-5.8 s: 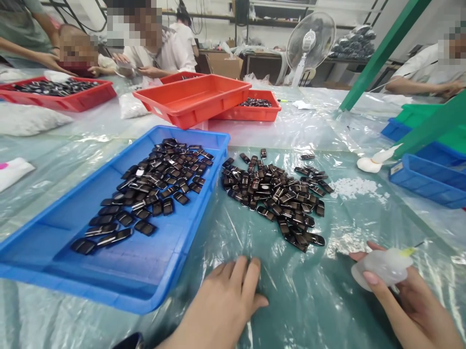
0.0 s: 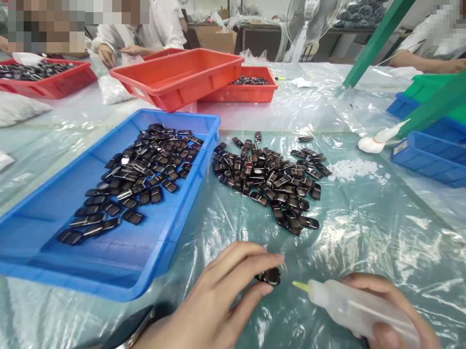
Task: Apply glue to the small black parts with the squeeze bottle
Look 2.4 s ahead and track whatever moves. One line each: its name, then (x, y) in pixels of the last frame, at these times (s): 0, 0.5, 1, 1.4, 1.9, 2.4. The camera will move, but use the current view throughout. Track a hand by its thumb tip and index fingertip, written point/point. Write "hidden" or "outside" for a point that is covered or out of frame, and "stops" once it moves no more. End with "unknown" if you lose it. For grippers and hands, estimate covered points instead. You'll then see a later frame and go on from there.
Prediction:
small black plastic part: (270, 276) (254, 255) (259, 263) (254, 261) (261, 278) hidden
left hand: (265, 280)/(287, 264) (251, 261)/(272, 249) (252, 269)/(271, 256) (249, 267)/(269, 254) (256, 300)/(284, 277) (163, 244)/(169, 201)

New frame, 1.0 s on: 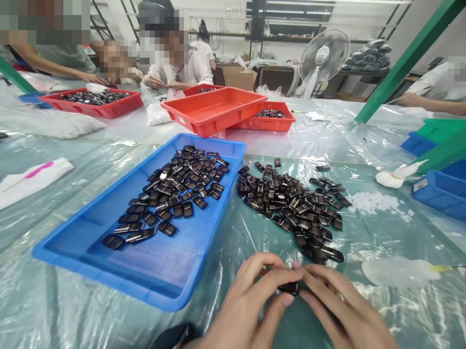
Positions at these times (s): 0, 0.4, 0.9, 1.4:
small black plastic part: (289, 287) (287, 284) (297, 302) hidden
left hand: (283, 293)/(305, 280) (281, 290)/(302, 278) (296, 324)/(322, 303) (219, 254)/(244, 218)
right hand: (312, 301)/(287, 274) (313, 291)/(315, 299) (312, 311)/(318, 320) unknown

